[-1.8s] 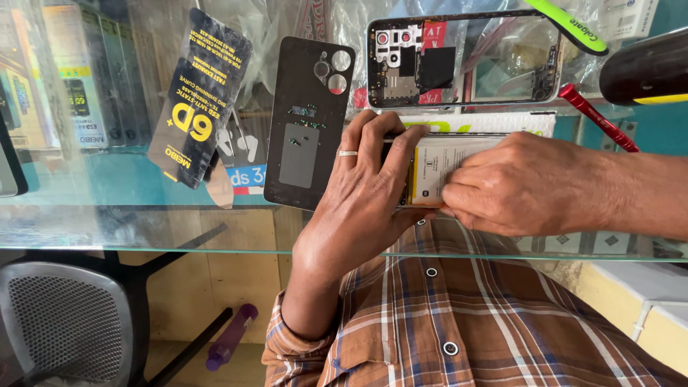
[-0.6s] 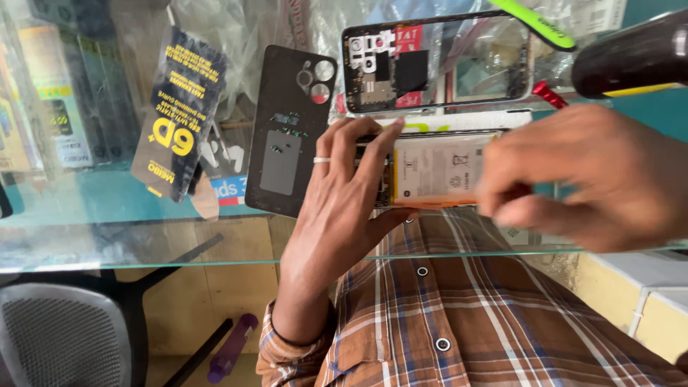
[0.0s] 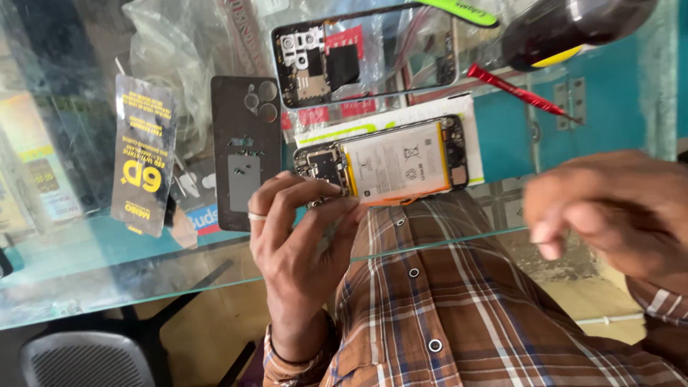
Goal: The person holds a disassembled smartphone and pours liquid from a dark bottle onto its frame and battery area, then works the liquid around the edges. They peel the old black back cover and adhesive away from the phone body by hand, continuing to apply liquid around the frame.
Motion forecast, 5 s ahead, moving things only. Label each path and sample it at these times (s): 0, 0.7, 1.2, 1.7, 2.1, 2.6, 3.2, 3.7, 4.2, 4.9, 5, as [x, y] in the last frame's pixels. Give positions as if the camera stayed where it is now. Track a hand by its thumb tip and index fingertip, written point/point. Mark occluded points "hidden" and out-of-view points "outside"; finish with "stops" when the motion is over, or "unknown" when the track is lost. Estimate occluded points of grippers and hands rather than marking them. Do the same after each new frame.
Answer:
opened smartphone with exposed battery: [382, 163] [376, 166] [381, 176] [393, 181] [348, 222] [340, 235] [333, 210] [334, 211] [341, 215] [343, 209] [346, 210]
left hand: [362, 206]/[352, 195] [369, 223]/[371, 208] [371, 235]/[373, 215] [340, 310]/[245, 260] [272, 229]/[321, 138] [288, 264]/[325, 173] [337, 250]/[280, 136] [316, 240]/[287, 142] [326, 255]/[299, 139] [344, 245]/[312, 151] [357, 240]/[310, 154]
right hand: [558, 215]/[519, 221] [437, 208]/[427, 197] [429, 218]/[434, 198] [451, 211]/[451, 206] [401, 293]/[395, 263] [376, 302]/[379, 214] [391, 268]/[383, 260] [394, 282]/[379, 272] [366, 272]/[354, 266] [409, 262]/[405, 261] [418, 257]/[412, 254]

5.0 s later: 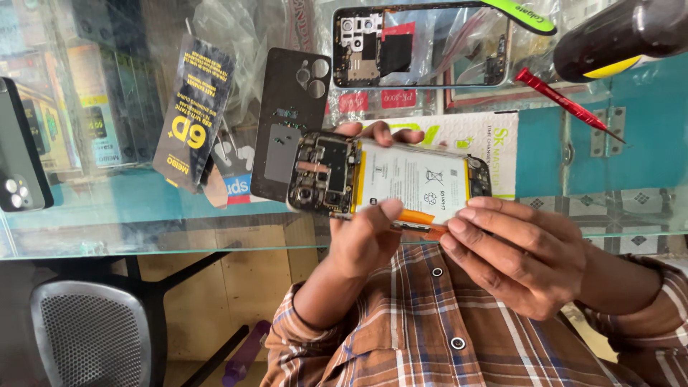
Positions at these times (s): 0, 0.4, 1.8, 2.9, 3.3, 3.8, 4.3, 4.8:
opened smartphone with exposed battery: [389, 181] [367, 184] [451, 188] [452, 226] [440, 229] [430, 209] [443, 205] [459, 231]
left hand: [397, 211]/[361, 122] [315, 201]/[348, 119] [465, 227]/[501, 147] [450, 225]/[498, 178] [437, 221]/[476, 184] [413, 207]/[444, 162] [442, 226]/[469, 177] [466, 253]/[503, 191]
right hand: [450, 243]/[447, 237] [415, 259]/[408, 251] [446, 283]/[450, 269] [446, 301]/[486, 299] [466, 297]/[468, 284] [449, 303]/[460, 278] [459, 289]/[470, 268] [452, 314]/[453, 305]

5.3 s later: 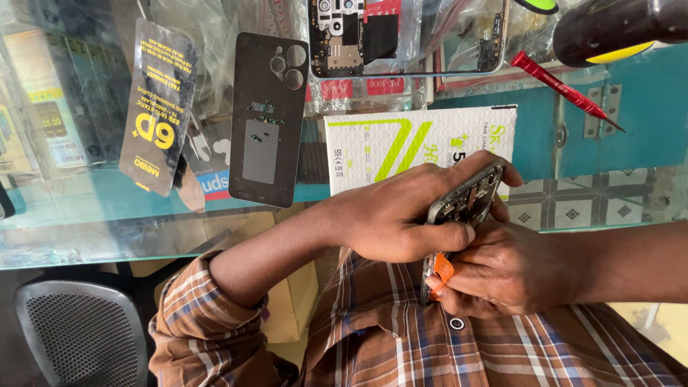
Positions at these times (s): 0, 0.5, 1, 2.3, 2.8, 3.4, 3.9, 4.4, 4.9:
opened smartphone with exposed battery: [460, 215] [404, 198] [346, 197] [361, 172] [378, 175] [401, 197] [395, 192] stops
dark bottle with white label: [621, 27] [621, 27] [648, 1] [590, 149] [522, 224] [632, 162] [567, 158] [555, 176] [541, 177]
left hand: [468, 237]/[512, 180] [359, 194]/[398, 126] [257, 216]/[266, 149] [331, 203]/[297, 134] [383, 194]/[317, 149] [409, 244]/[342, 172] [411, 249]/[345, 178] [408, 259]/[350, 180] [416, 252]/[349, 183]
right hand: [448, 285]/[450, 286] [505, 276]/[509, 240] [566, 58]/[630, 1] [529, 188]/[589, 90] [526, 263]/[521, 179] [555, 226]/[551, 145] [574, 196]/[549, 192] [558, 226]/[515, 231] [553, 235]/[510, 240]

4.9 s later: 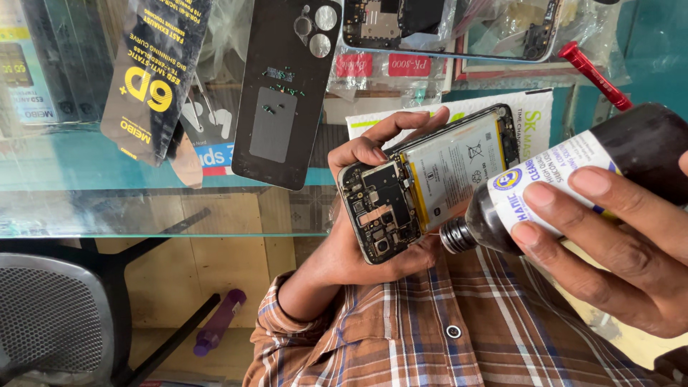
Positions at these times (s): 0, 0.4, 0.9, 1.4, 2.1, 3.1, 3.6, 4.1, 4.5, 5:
opened smartphone with exposed battery: [430, 181] [430, 181] [429, 182] [429, 183] [423, 183] [420, 186] [463, 156] [470, 152] [440, 125] [434, 121]
dark bottle with white label: [578, 177] [581, 175] [591, 175] [628, 175] [620, 173] [601, 165] [659, 144] [656, 159] [656, 147] [617, 140]
left hand: [442, 247]/[383, 167] [445, 233]/[386, 166] [443, 237]/[386, 165] [436, 239]/[387, 165] [435, 250]/[377, 168] [442, 241]/[384, 175] [456, 202]/[379, 97] [492, 208]/[495, 167] [451, 191]/[476, 161] [473, 184]/[487, 152]
right hand: [577, 238]/[537, 240] [582, 227]/[536, 238] [583, 230]/[542, 231] [606, 198]/[594, 200] [610, 214]/[580, 201] [599, 190]/[641, 140] [615, 164]/[641, 99] [587, 192]/outside [587, 189]/[666, 97] [567, 193]/[573, 124]

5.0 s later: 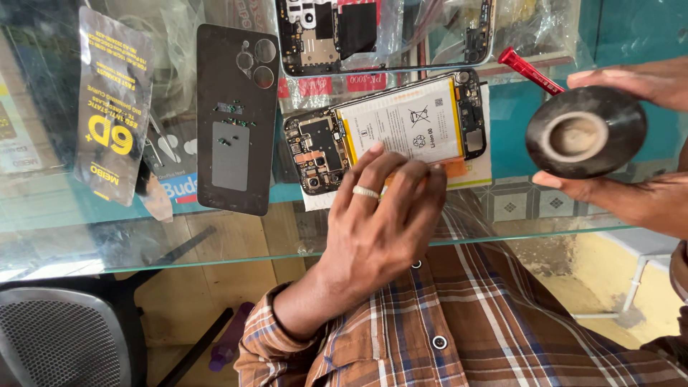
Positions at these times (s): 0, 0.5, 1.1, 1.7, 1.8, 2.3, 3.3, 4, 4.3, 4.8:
dark bottle with white label: [587, 131] [583, 132] [562, 142] [560, 149] [561, 150] [579, 153] [639, 77] stops
red precision screwdriver: [533, 74] [533, 74] hidden hidden hidden hidden hidden outside [395, 3] outside
left hand: [429, 192]/[436, 160] [424, 198]/[422, 187] [413, 200]/[417, 191] [416, 202]/[416, 190] [416, 202]/[416, 190] [419, 201]/[416, 188] [415, 202]/[425, 188] [414, 205]/[418, 188] [414, 208]/[417, 189] [413, 209]/[416, 193]
right hand: [542, 190]/[539, 118] [577, 166]/[543, 149] [538, 177]/[501, 169] [518, 223]/[481, 191] [523, 225]/[483, 191] [552, 205]/[509, 192] [591, 125]/[656, 64] [583, 53]/[598, 32] [538, 32]/[544, 15] [584, 121]/[663, 33]

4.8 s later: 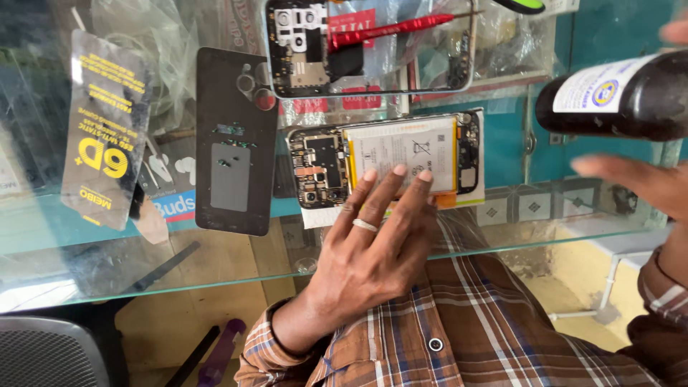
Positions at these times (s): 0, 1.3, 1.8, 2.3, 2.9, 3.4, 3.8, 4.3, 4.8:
opened smartphone with exposed battery: [385, 159] [385, 159] [385, 159] [385, 159] [385, 159] [416, 166] [409, 169] stops
dark bottle with white label: [618, 97] [572, 106] [567, 84] [557, 67] [595, 104] [593, 94] [594, 103] [584, 102] [581, 106]
left hand: [417, 226]/[420, 211] [414, 229]/[425, 210] [412, 231]/[424, 211] [412, 233]/[426, 208] [343, 212]/[286, 119] [412, 160]/[393, 131] [394, 135]/[398, 127] [359, 176]/[388, 136] [381, 235]/[368, 155]
right hand: [571, 140]/[639, 62] [526, 159]/[509, 160] [517, 138]/[501, 131] [537, 100]/[524, 85] [572, 147]/[612, 38] [561, 141]/[587, 65] [558, 159]/[598, 53] [553, 154]/[594, 50] [552, 154]/[586, 51]

